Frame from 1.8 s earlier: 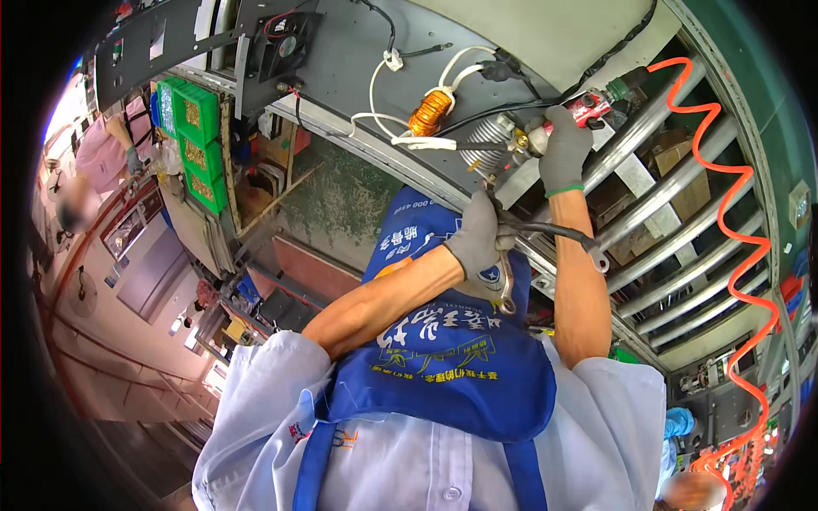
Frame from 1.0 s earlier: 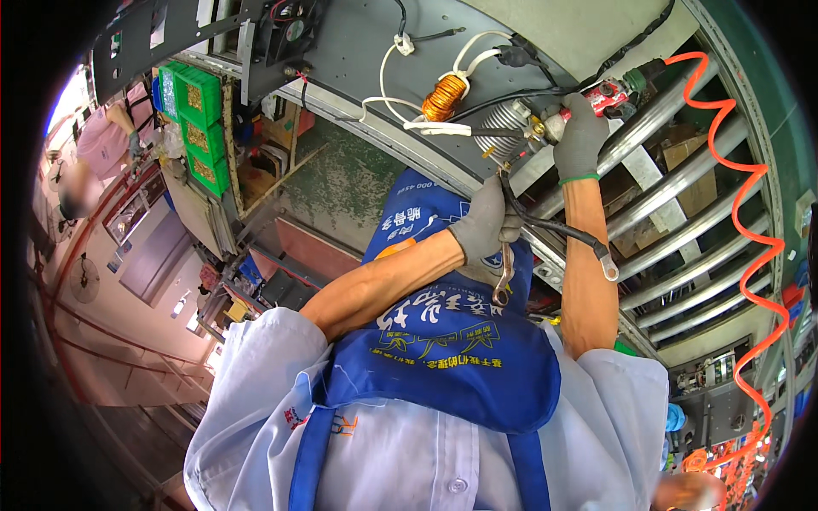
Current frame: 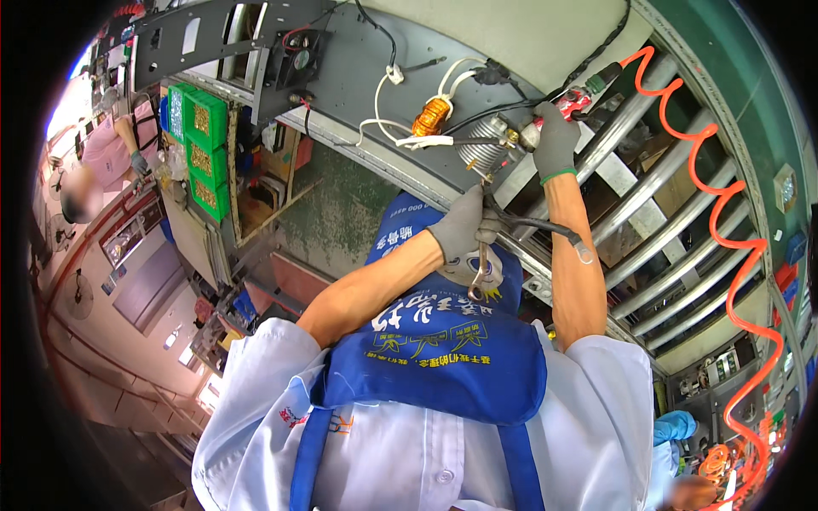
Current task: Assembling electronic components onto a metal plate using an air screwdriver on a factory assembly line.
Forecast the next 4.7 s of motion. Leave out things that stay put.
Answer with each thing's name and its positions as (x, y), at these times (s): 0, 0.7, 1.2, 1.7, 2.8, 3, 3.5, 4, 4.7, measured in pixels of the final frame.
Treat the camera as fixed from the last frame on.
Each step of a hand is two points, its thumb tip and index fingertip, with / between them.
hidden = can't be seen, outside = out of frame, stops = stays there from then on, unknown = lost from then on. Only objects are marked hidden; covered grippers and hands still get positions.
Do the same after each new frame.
red air screwdriver: (566, 107) (596, 50) (599, 52) (595, 43) (582, 41) stops
steel wrench: (484, 247) (481, 241) (506, 215) (512, 211) (518, 226) (519, 227) (521, 229) (523, 228) (527, 214)
left hand: (487, 187)/(487, 204) (471, 194)/(478, 214) (508, 158)/(504, 177) (516, 161)/(509, 173) (520, 174)/(517, 179) (519, 174)/(517, 180) (519, 174)/(523, 179) (521, 173)/(525, 179) (526, 172)/(525, 177)
right hand: (543, 105)/(543, 108) (559, 52)/(564, 50) (563, 52)/(567, 54) (560, 48)/(562, 51) (551, 50)/(555, 50) (552, 51)/(553, 51) stops

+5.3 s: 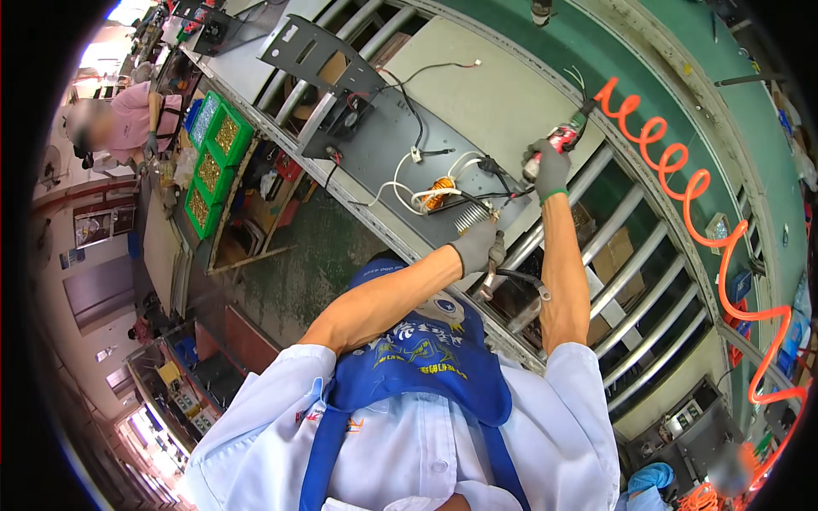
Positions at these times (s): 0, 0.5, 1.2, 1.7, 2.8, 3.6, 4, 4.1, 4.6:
red air screwdriver: (560, 139) (552, 305) (483, 356) hidden hidden hidden hidden hidden hidden
steel wrench: (492, 259) (470, 270) (306, 221) (230, 176) (226, 161) (218, 162) stops
left hand: (498, 230)/(497, 234) (484, 239)/(476, 242) (315, 218)/(317, 221) (237, 179)/(236, 181) (256, 150)/(252, 143) (382, 273)/(387, 272) (393, 259)/(397, 255) (403, 233)/(404, 230) (379, 242)/(385, 237)
right hand: (541, 144)/(540, 145) (538, 302)/(539, 304) (483, 345)/(490, 345) (472, 300)/(470, 301) (414, 196)/(427, 177) (393, 267)/(405, 268) (412, 258)/(431, 266) (413, 243)/(434, 254) (435, 265)/(448, 268)

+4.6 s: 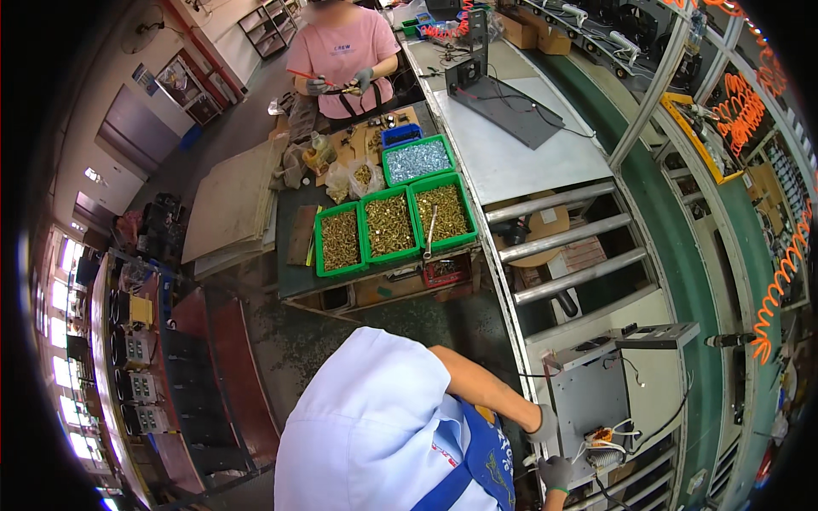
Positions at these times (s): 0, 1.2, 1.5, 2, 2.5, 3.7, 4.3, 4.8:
gray metal chassis plate with fan, coil and wires: (593, 409) (605, 427) (607, 429) (605, 428) (591, 415) (590, 411) (591, 408) (596, 405)
left hand: (537, 437)/(540, 433) (610, 384)/(617, 376) (620, 382)/(624, 367) (633, 385)/(623, 380) (621, 369)/(614, 367) (548, 376)/(553, 367) (550, 372)/(555, 365) (540, 359)/(538, 346)
right hand: (543, 462)/(547, 466) (528, 487)/(530, 487) (516, 487)/(524, 482) (543, 482)/(544, 477) (567, 489)/(568, 488) (564, 486)/(563, 491) (566, 480)/(567, 488) (555, 458)/(567, 461)

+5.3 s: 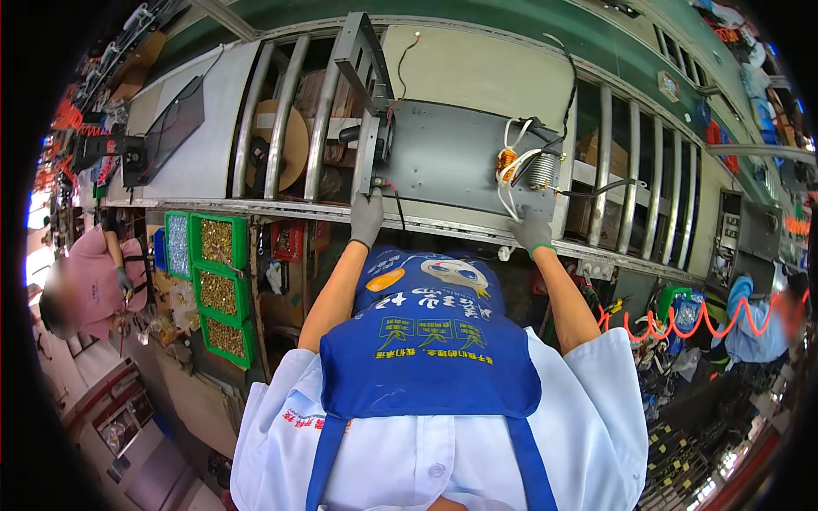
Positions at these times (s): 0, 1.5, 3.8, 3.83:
gray metal chassis plate with fan, coil and wires: (454, 156) (450, 154) (500, 193) (500, 193)
left hand: (376, 190)/(371, 195) (384, 202)/(375, 201) (449, 245)/(450, 234) (447, 245)/(448, 235)
right hand: (507, 220)/(527, 208) (511, 200)/(529, 189) (383, 366)/(380, 363) (379, 364)/(376, 361)

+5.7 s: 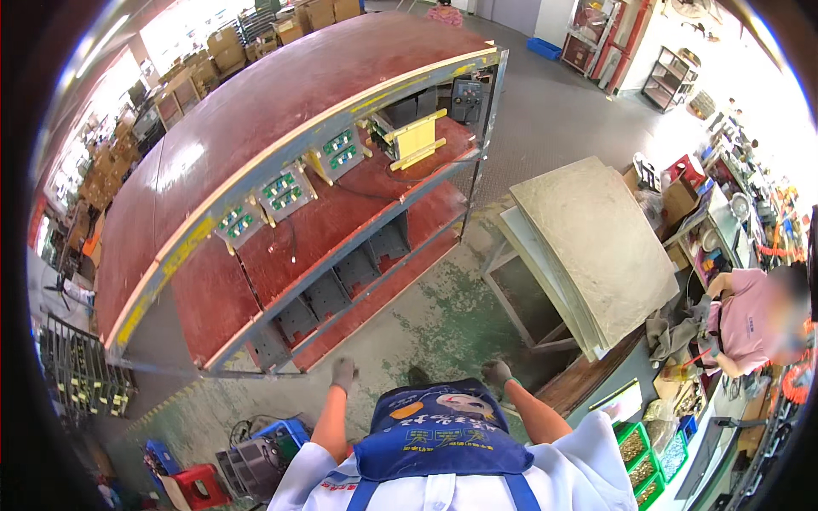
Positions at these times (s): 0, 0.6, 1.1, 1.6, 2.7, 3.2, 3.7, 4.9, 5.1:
heat sink module with black duct and yellow panel: (409, 130) (409, 134) (411, 146) (411, 158) (440, 183) (412, 305) (417, 502) hidden hidden
left hand: (351, 356)/(352, 364) (398, 115)/(406, 131) (407, 105)/(408, 111) (432, 158)/(436, 159) (438, 215)/(429, 207) (394, 380)/(386, 371) outside unknown
right hand: (482, 373)/(481, 370) (450, 279)/(446, 282) (473, 226)/(468, 229) (465, 144)/(460, 149) (422, 126)/(421, 125) (416, 259)/(412, 252) (371, 505)/(378, 498) unknown

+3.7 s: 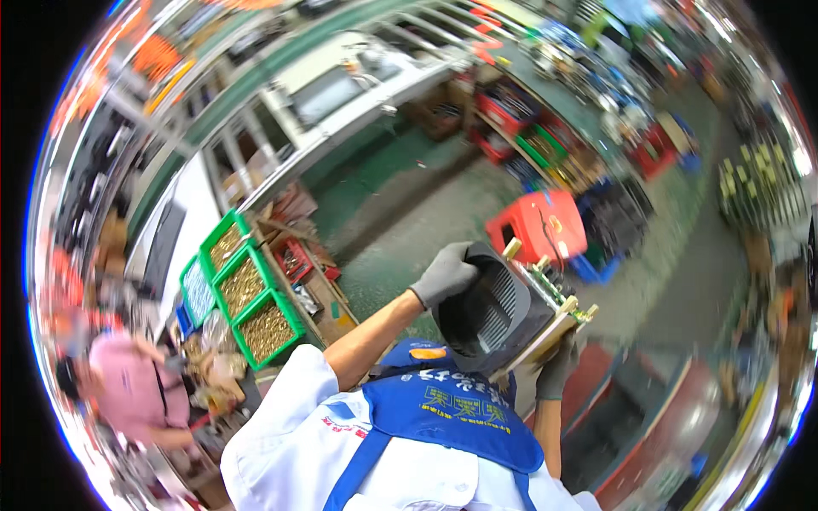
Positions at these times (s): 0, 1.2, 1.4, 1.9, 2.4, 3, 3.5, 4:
gray metal chassis plate with fan, coil and wires: (335, 89) (335, 89) (335, 89) (335, 89) (335, 89) (312, 89) (326, 93) (330, 95)
heat sink module with black duct and yellow panel: (509, 307) (301, 12) (307, 48) (337, 111) (347, 98) stops
left hand: (477, 271)/(486, 259) (252, 23)/(251, 20) (261, 51)/(259, 50) (280, 96)/(273, 102) (295, 94)/(282, 105) (288, 87)/(287, 95) (300, 100)/(285, 118) (300, 101)/(288, 119)
right hand: (575, 333)/(561, 329) outside (328, 10)/(333, 20) (340, 58)/(345, 66) (340, 54)/(349, 61) (336, 68)/(351, 68) (336, 64)/(350, 61) (341, 66)/(347, 60)

